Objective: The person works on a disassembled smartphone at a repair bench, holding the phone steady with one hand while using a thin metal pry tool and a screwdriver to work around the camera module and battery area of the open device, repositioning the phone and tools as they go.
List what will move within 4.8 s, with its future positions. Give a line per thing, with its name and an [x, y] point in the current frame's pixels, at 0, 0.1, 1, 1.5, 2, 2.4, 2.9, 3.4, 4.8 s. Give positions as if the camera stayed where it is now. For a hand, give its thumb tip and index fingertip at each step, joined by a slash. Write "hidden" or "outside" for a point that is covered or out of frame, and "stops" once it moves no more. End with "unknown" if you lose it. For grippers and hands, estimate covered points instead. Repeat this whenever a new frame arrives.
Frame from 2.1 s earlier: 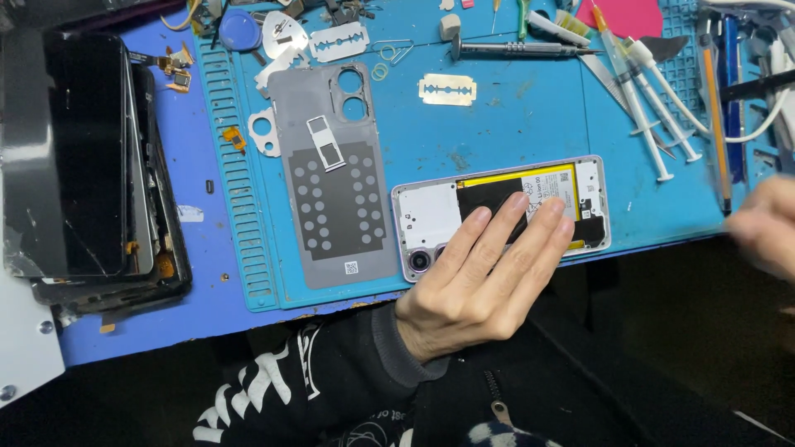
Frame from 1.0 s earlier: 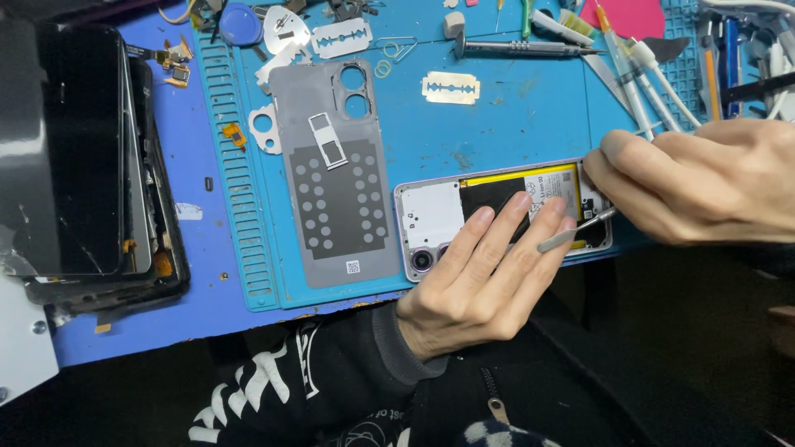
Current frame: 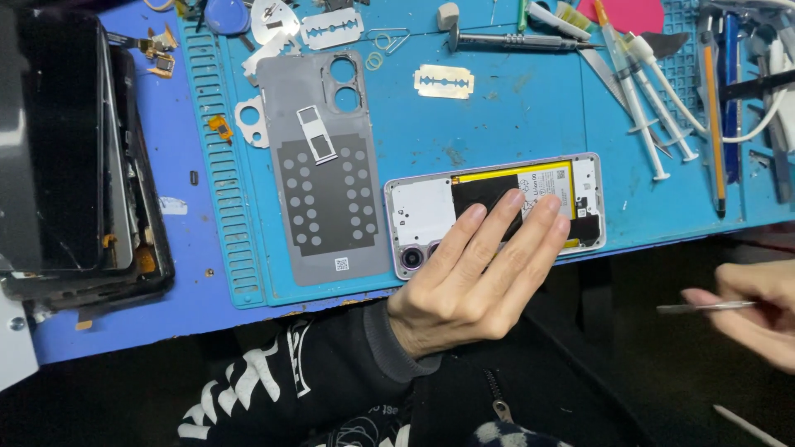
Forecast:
thin metal pry tool: [743, 304] [753, 300] [645, 168] [771, 290] [731, 127] [681, 215] [679, 212] [660, 224] [643, 210]
left hand: [531, 249]/[558, 210] [530, 249]/[559, 210] [526, 254]/[555, 211] [532, 252]/[555, 214] [526, 247]/[555, 209] [520, 247]/[548, 208] [526, 250]/[548, 214] [524, 260]/[548, 215] [529, 269]/[548, 219]
right hand: [696, 308]/[743, 317] [708, 303]/[746, 306] [604, 153]/[600, 144] [721, 284]/[732, 283] [727, 156]/[716, 157] [645, 208]/[635, 177] [637, 206]/[615, 187] [608, 203]/[589, 194] [588, 204]/[576, 198]

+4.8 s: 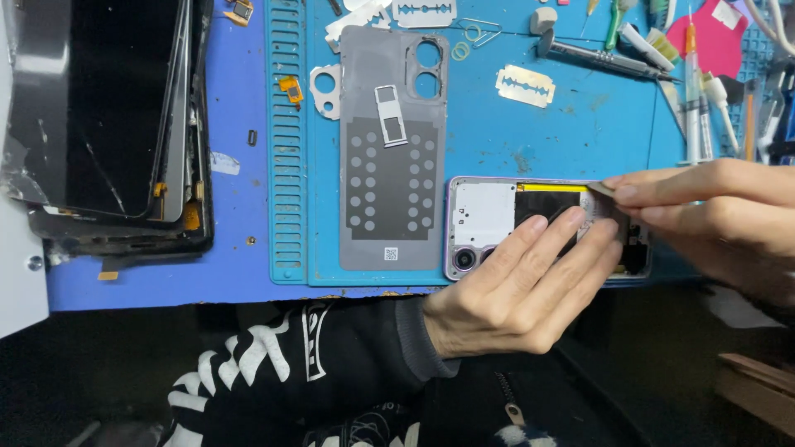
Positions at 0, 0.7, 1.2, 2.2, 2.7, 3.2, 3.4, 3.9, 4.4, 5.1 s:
thin metal pry tool: [702, 242] [697, 238] [709, 234] [709, 240] [667, 250] [646, 248] [649, 246] [656, 245] [661, 255] [649, 257]
right hand: [641, 228]/[633, 221] [637, 221]/[627, 214] [647, 227]/[638, 217] [649, 223]/[646, 213] [609, 227]/[603, 215] [589, 222]/[580, 216] [591, 230]/[580, 219] [590, 228]/[581, 215] [604, 249]/[587, 219] [604, 243]/[585, 214]

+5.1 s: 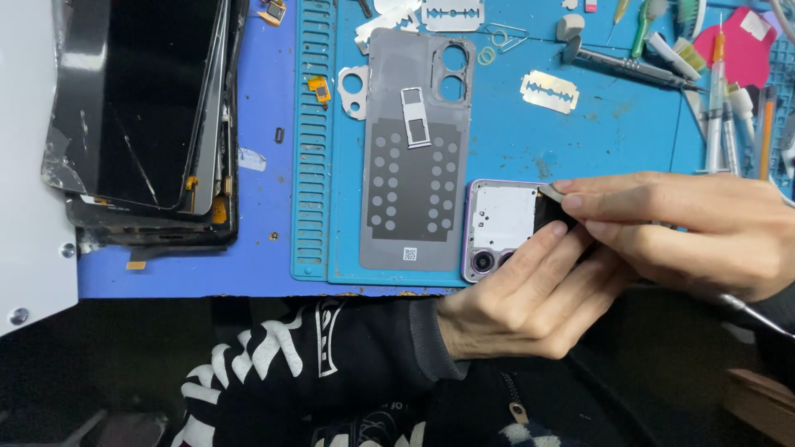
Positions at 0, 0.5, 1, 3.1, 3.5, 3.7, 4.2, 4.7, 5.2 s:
thin metal pry tool: [671, 263] [667, 263] [706, 193] [786, 314] [771, 215] [701, 202] [700, 247] [671, 254] [665, 250]
left hand: [600, 296]/[614, 253] [601, 292]/[612, 252] [607, 290]/[630, 244] [603, 281]/[632, 245] [607, 288]/[627, 249] [596, 279]/[617, 230] [594, 272]/[610, 231] [598, 280]/[608, 239] [594, 280]/[607, 237]
right hand: [624, 248]/[606, 218] [611, 238]/[594, 215] [672, 200]/[649, 159] [758, 330]/[769, 315] [746, 235]/[717, 215] [642, 188]/[642, 191] [630, 210]/[629, 202] [612, 221]/[610, 197] [592, 216]/[594, 207]

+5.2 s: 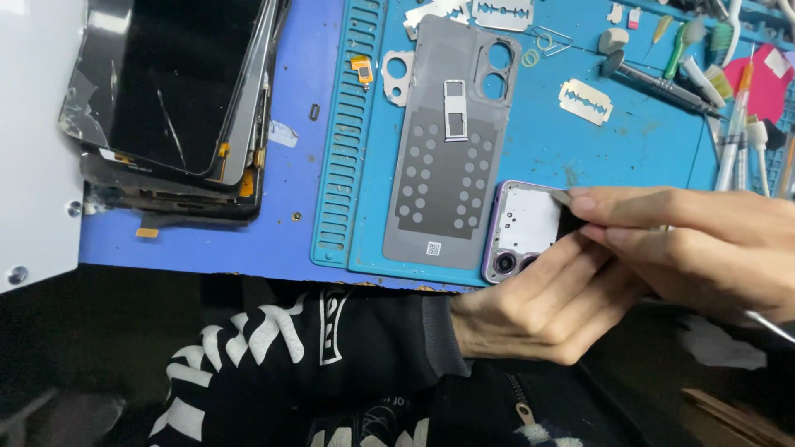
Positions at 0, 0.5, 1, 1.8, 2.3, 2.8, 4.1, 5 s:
thin metal pry tool: [683, 273] [649, 268] [658, 259] [664, 233] [661, 234] [662, 239] [668, 242] [667, 246]
left hand: [608, 298]/[625, 256] [601, 292]/[608, 259] [607, 298]/[626, 260] [612, 297]/[625, 261] [611, 299]/[626, 262] [609, 295]/[624, 260] [609, 293]/[630, 255] [608, 293]/[614, 261]
right hand: [611, 235]/[617, 226] [576, 234]/[585, 217] [579, 232]/[583, 214] [585, 210]/[604, 208] [580, 219]/[601, 220] [582, 226]/[598, 221] [582, 226]/[606, 225] [580, 224]/[599, 222]

